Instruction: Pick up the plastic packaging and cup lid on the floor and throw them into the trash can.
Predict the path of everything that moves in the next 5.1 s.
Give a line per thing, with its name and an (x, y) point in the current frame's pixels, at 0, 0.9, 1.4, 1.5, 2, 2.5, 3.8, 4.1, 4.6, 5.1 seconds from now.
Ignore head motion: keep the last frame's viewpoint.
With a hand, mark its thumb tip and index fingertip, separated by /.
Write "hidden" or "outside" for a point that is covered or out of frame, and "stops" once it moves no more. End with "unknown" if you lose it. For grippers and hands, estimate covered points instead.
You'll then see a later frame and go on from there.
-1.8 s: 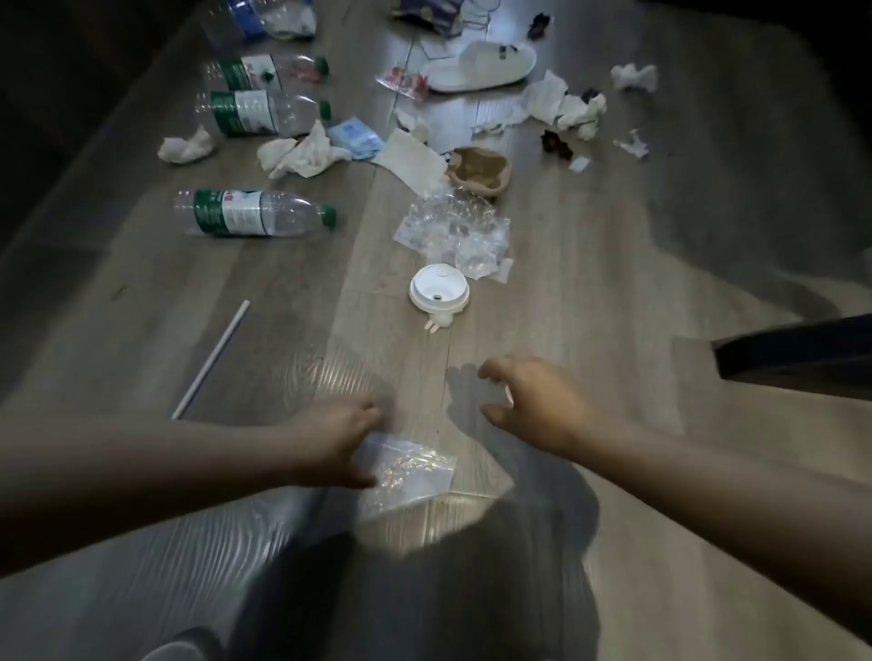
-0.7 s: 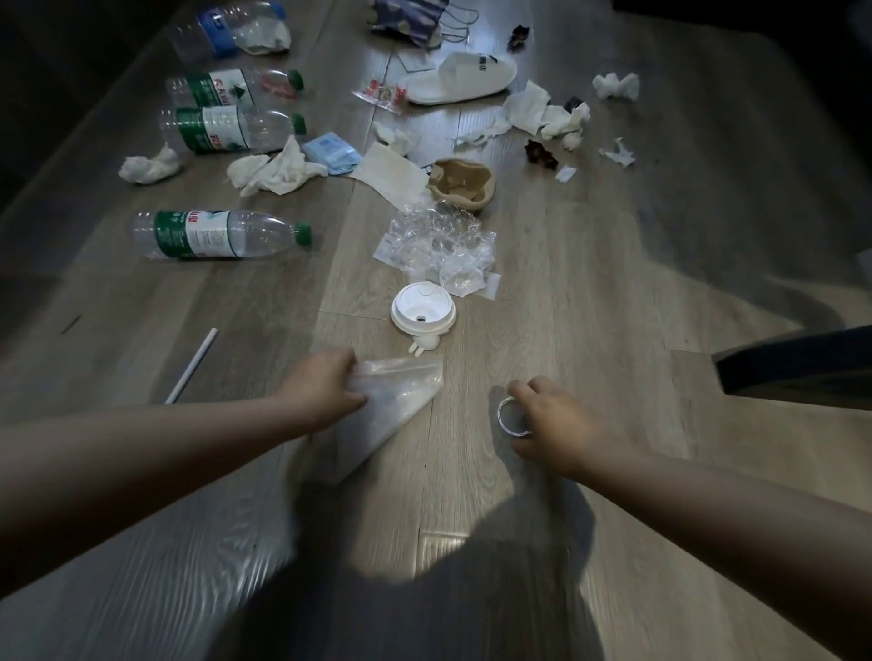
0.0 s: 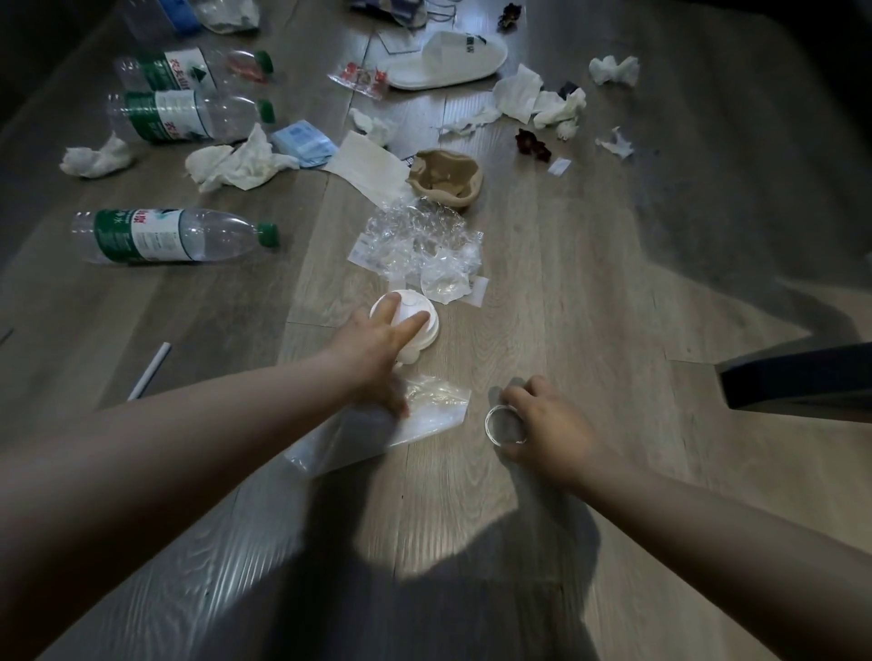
flat clear plastic bag: (381, 427) (399, 390) (378, 368) (366, 366) (286, 381) (283, 382) (285, 380) (281, 383) (304, 344) hidden
white cup lid: (407, 319) (423, 334) (372, 315) (361, 306) (288, 311) (275, 315) (274, 313) (278, 311) (277, 281) hidden
small white plastic ring: (505, 425) (493, 387) (481, 381) (478, 371) (437, 285) (418, 295) hidden hidden hidden hidden
crumpled clear plastic packaging: (420, 249) (420, 249) (420, 249) (420, 249) (420, 249) (420, 249) (419, 270) (432, 271) (465, 271) outside
small white bunny-shaped stopper: (407, 354) (407, 354) (407, 354) (407, 354) (407, 354) (407, 354) (402, 333) (421, 322) (452, 313) hidden
left hand: (404, 415)/(424, 308) (417, 363)/(417, 310) (381, 349)/(363, 290) (374, 339)/(348, 290) (311, 338)/(265, 305) (300, 339)/(254, 310) (301, 338)/(255, 311) (303, 340)/(256, 308) (312, 293)/(257, 275) unknown
right hand: (495, 442)/(502, 403) (479, 402)/(497, 370) (465, 397)/(489, 371) (465, 382)/(486, 359) (425, 299)/(448, 269) (386, 339)/(415, 235) (384, 319)/(416, 288) (405, 305)/(433, 269) (442, 277)/(470, 266) unknown

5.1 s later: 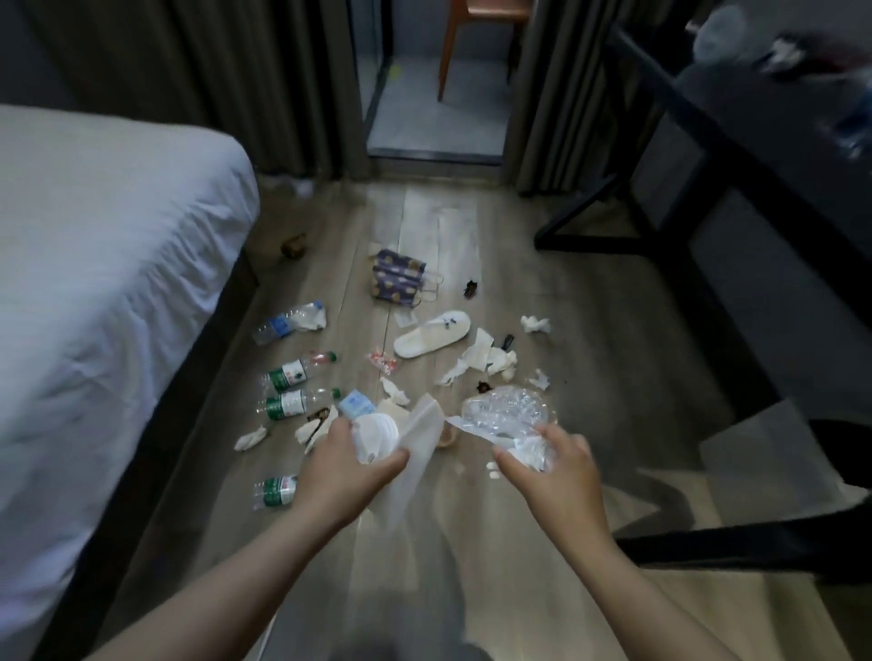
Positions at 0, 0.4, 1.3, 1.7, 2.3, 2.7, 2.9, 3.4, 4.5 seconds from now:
flat clear plastic bag: (411, 457) (799, 79) hidden hidden hidden hidden hidden hidden hidden
white cup lid: (375, 438) (579, 14) hidden hidden hidden hidden hidden hidden hidden
crumpled clear plastic packaging: (505, 420) outside hidden hidden hidden hidden hidden hidden hidden
small white bunny-shaped stopper: (497, 469) outside hidden hidden hidden hidden hidden hidden hidden
right hand: (497, 450)/(525, 426) outside unknown

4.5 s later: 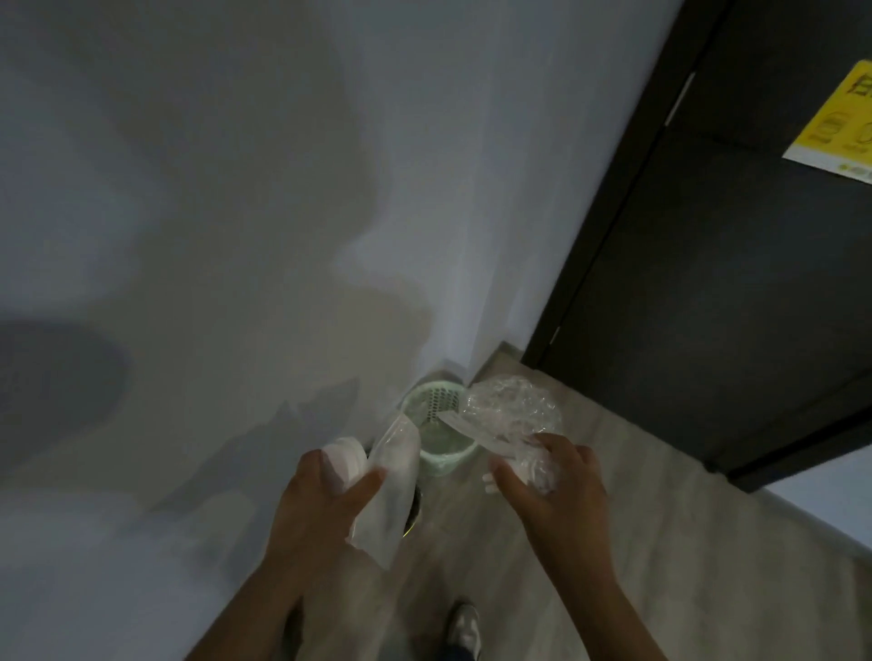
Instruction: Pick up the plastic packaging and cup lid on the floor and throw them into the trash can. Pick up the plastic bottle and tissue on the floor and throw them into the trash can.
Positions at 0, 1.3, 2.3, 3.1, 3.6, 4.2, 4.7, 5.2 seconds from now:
white cup lid: (343, 462) (354, 479) hidden hidden hidden hidden hidden hidden
crumpled clear plastic packaging: (508, 418) (453, 463) (387, 484) (380, 505) (380, 505) hidden hidden hidden
small white bunny-shaped stopper: (493, 481) (444, 471) (374, 504) hidden hidden hidden hidden hidden
left hand: (381, 472)/(339, 470) (379, 480)/(344, 483) (338, 517)/(331, 513) (341, 504)/(331, 496) (343, 459)/(326, 447) unknown
right hand: (490, 465)/(524, 437) (441, 464)/(454, 449) (369, 493)/(385, 479) (391, 491)/(388, 482) (383, 435)/(373, 419) outside unknown

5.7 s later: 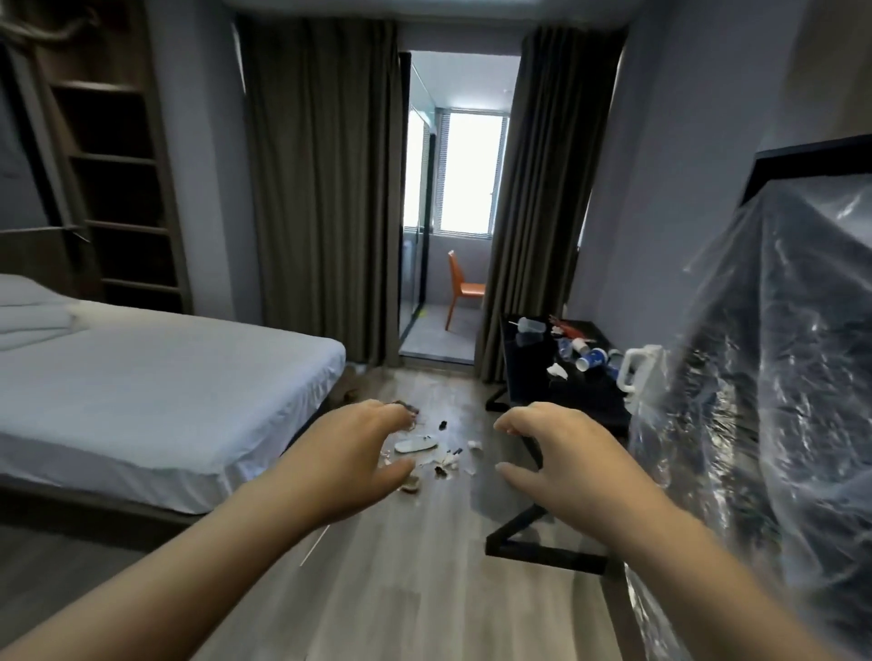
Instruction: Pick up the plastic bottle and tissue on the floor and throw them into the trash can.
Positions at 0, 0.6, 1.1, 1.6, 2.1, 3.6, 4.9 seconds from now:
left hand: (418, 457)/(417, 421) (370, 353)/(370, 340) (399, 331)/(397, 323) (408, 326)/(405, 324) (383, 338)/(382, 338) (331, 507)/(327, 508) (328, 523)/(327, 522)
right hand: (492, 459)/(485, 419) (414, 359)/(413, 347) (429, 337)/(427, 330) (431, 333)/(431, 331) (407, 337)/(407, 338) (357, 486)/(353, 486) (343, 494)/(340, 485)

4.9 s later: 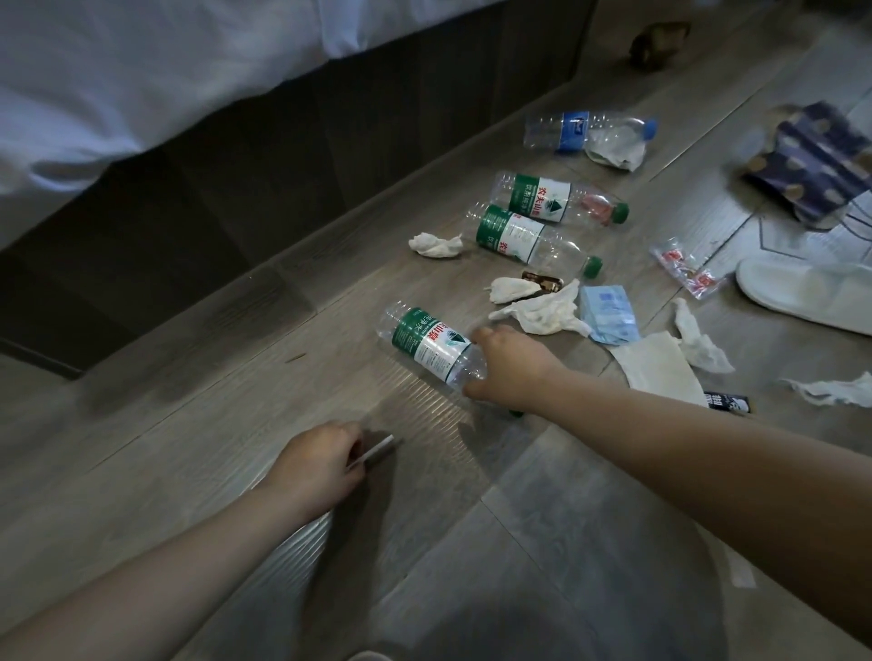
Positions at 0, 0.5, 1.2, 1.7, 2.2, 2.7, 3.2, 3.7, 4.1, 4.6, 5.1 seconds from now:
white drinking straw: (372, 452) (373, 452) (488, 392) (484, 391) (480, 389) (477, 388) (511, 387) (497, 389) (571, 363) (566, 366) (569, 381)
green-label plastic bottle: (447, 354) (451, 356) (669, 341) (767, 353) (780, 366) (776, 364) (781, 366) (775, 364) (787, 366) (808, 372) (821, 363)
crumpled white tissue: (545, 311) (545, 311) (545, 311) (545, 311) (545, 313) (565, 309) (574, 302) (579, 322) (645, 283) (648, 300) (631, 290)
light blue packet: (609, 313) (609, 313) (609, 313) (609, 313) (609, 313) (609, 313) (609, 313) (609, 313) (609, 313) (647, 274) (679, 246)
dark brown wrapper: (542, 282) (542, 282) (542, 282) (542, 282) (542, 282) (551, 280) (552, 317) (553, 353) (621, 321) (616, 329) (611, 336)
left hand: (367, 455)/(361, 451) (367, 453)/(365, 451) (501, 394)/(495, 385) (581, 326)/(570, 316) (553, 347)/(546, 276) (574, 330)/(558, 301) (588, 327)/(567, 284) (589, 344)/(563, 301) (659, 313)/(630, 270) (660, 325)/(634, 289) (650, 316)/(617, 287)
right hand: (459, 382)/(471, 334) (464, 392)/(478, 345) (667, 389)/(698, 345) (747, 398)/(780, 366) (757, 407)/(790, 378) (760, 406)/(791, 374) (763, 406)/(799, 378) (763, 403)/(791, 374) (769, 404)/(800, 376) (789, 408)/(826, 382) (797, 403)/(836, 374)

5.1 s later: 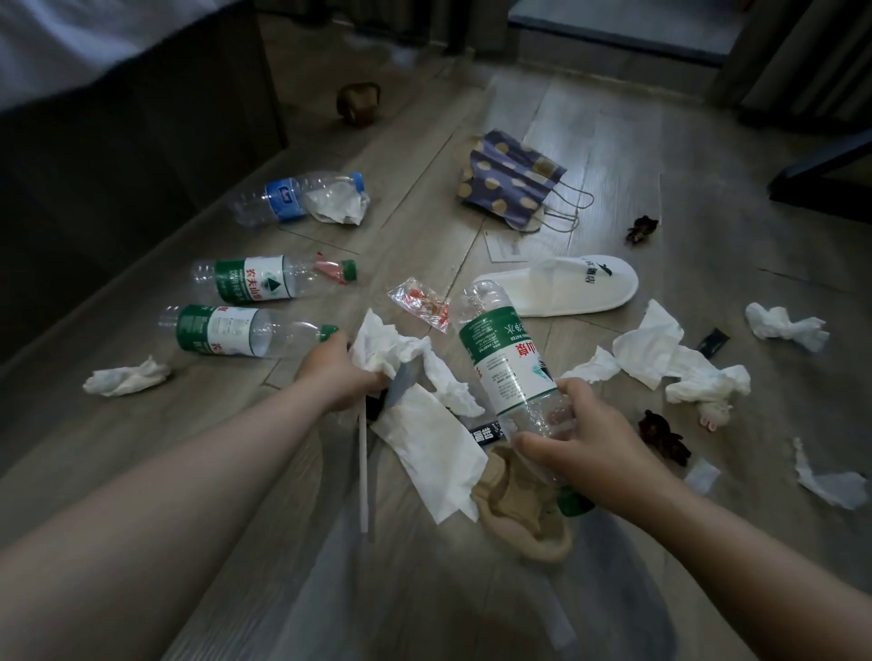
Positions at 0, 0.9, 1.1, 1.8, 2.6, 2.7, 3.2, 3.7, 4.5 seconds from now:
white drinking straw: (364, 463) (312, 372) hidden hidden hidden hidden hidden hidden hidden
green-label plastic bottle: (518, 384) (532, 112) hidden hidden hidden hidden hidden hidden hidden
crumpled white tissue: (383, 346) (243, 241) outside hidden hidden hidden hidden hidden hidden
light blue packet: (375, 310) (313, 238) outside hidden hidden hidden hidden hidden hidden
dark brown wrapper: (375, 405) (254, 233) hidden hidden hidden hidden hidden hidden hidden
left hand: (391, 376)/(357, 353) (293, 122)/(238, 157) unknown
right hand: (512, 435)/(536, 388) (508, 177)/(576, 119) unknown

